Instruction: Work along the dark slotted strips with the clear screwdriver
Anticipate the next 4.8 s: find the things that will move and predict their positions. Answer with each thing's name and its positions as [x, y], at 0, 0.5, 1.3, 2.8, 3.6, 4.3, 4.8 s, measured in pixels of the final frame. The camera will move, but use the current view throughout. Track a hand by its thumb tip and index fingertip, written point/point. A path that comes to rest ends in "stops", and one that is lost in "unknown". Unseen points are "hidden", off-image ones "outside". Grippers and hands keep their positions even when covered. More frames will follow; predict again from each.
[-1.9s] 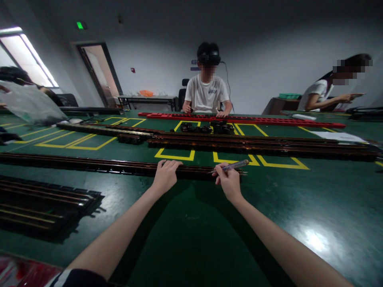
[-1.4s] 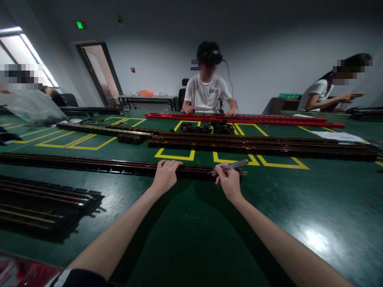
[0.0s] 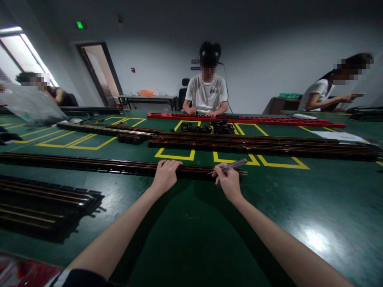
long dark slotted strip with copper rods: [113, 167] [113, 166] [112, 166] [110, 167] [109, 167] [105, 166] [103, 166]
left hand: [172, 170]/[183, 165] [173, 169]/[183, 165] [172, 170]/[183, 164] [173, 170]/[183, 164] [183, 171]/[183, 165] [178, 170]/[185, 165] [172, 170]/[183, 165]

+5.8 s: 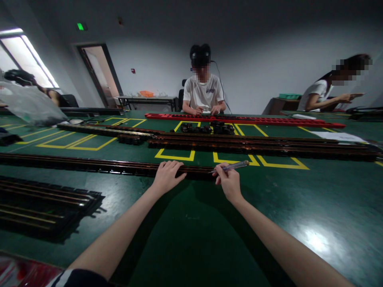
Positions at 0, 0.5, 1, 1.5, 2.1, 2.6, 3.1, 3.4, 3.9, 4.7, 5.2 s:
long dark slotted strip with copper rods: [102, 167] [102, 166] [100, 166] [98, 166] [95, 166] [92, 166] stops
left hand: [185, 173]/[183, 165] [185, 172]/[183, 165] [184, 171]/[185, 165] [181, 171]/[185, 165] [179, 171]/[185, 166] [174, 170]/[185, 165] stops

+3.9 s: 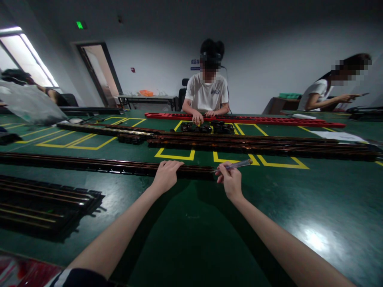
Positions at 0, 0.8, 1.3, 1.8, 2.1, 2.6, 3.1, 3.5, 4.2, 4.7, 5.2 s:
clear-handled screwdriver: [236, 166] [238, 165] [238, 165] [248, 165] [232, 174] [214, 180] [210, 180] [212, 181] [208, 179] [210, 178] [210, 177]
long dark slotted strip with copper rods: [90, 165] [90, 165] [91, 165] [90, 165] [88, 165] [89, 165] [97, 165] [106, 166] [111, 166] [120, 166] [128, 167]
left hand: [174, 169]/[183, 163] [174, 169]/[184, 164] [173, 170]/[183, 164] [174, 169]/[184, 164] [173, 169]/[178, 162] [174, 170]/[174, 165] [177, 171]/[177, 165] [179, 170]/[181, 163] stops
right hand: [219, 163]/[218, 169] [221, 162]/[220, 169] [221, 162]/[221, 170] [231, 160]/[229, 167] [218, 164]/[219, 163] [206, 172]/[206, 173] [208, 174]/[207, 174] [215, 176]/[208, 176] [211, 176]/[206, 174] [207, 176]/[207, 174] [215, 176]/[209, 173]

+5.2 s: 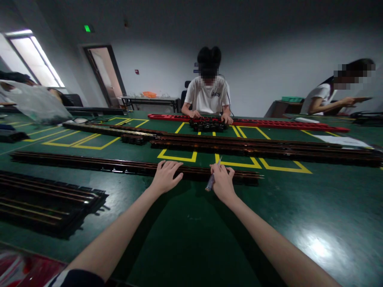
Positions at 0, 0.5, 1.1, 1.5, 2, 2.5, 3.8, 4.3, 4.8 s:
long dark slotted strip with copper rods: [132, 167] [136, 168] [147, 169] [147, 169] [159, 170] [163, 171] [183, 172] [188, 173] [196, 173]
right hand: [217, 178]/[211, 175] [210, 176]/[211, 175] [214, 180]/[212, 174] [211, 176]/[211, 175] [215, 178]/[214, 174] [216, 176]/[215, 174] [213, 177]/[212, 176] [216, 177]/[212, 176] [209, 175]/[212, 175]

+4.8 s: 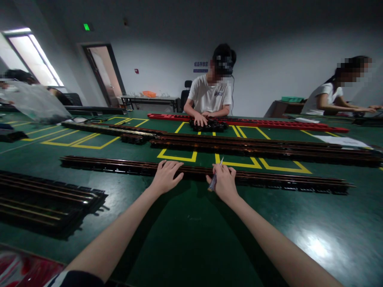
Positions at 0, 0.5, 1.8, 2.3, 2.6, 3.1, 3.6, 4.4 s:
clear-handled screwdriver: [214, 179] [213, 180] [213, 181] [214, 180] [215, 179] [214, 179] [224, 181] [246, 178]
long dark slotted strip with copper rods: [196, 173] [208, 175] [225, 176] [237, 178] [244, 179] [248, 180] [265, 185] [282, 186]
right hand: [209, 175]/[212, 175] [218, 177]/[213, 175] [210, 177]/[211, 176] [218, 176]/[213, 175] [215, 177]/[214, 175] [206, 174]/[214, 173] [214, 176]/[223, 177] [250, 180]/[248, 173]

